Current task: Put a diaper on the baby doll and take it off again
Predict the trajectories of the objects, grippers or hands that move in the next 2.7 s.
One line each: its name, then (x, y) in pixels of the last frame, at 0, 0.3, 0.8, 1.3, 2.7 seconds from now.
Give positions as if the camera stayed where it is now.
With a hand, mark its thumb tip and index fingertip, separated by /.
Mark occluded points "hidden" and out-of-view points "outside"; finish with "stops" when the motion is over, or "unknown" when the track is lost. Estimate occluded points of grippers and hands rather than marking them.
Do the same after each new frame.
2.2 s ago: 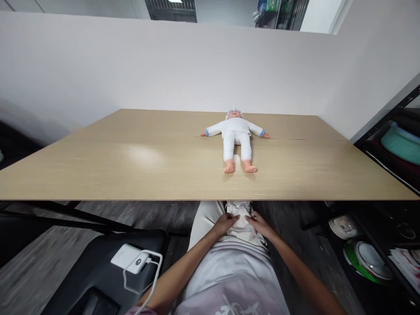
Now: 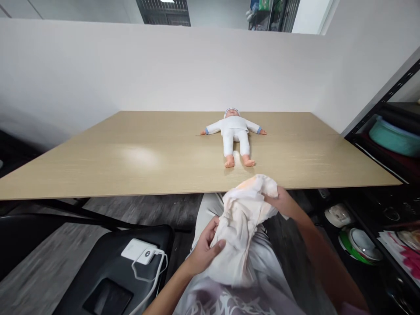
white disposable diaper: (241, 227) (241, 208) (243, 205) (241, 186) (236, 156)
baby doll in white outfit: (234, 131) (234, 131) (234, 131) (234, 131) (226, 118)
left hand: (224, 240)/(224, 231) (231, 215)/(229, 212) (232, 215)/(232, 214) (223, 160)/(239, 147) (238, 113)/(239, 108)

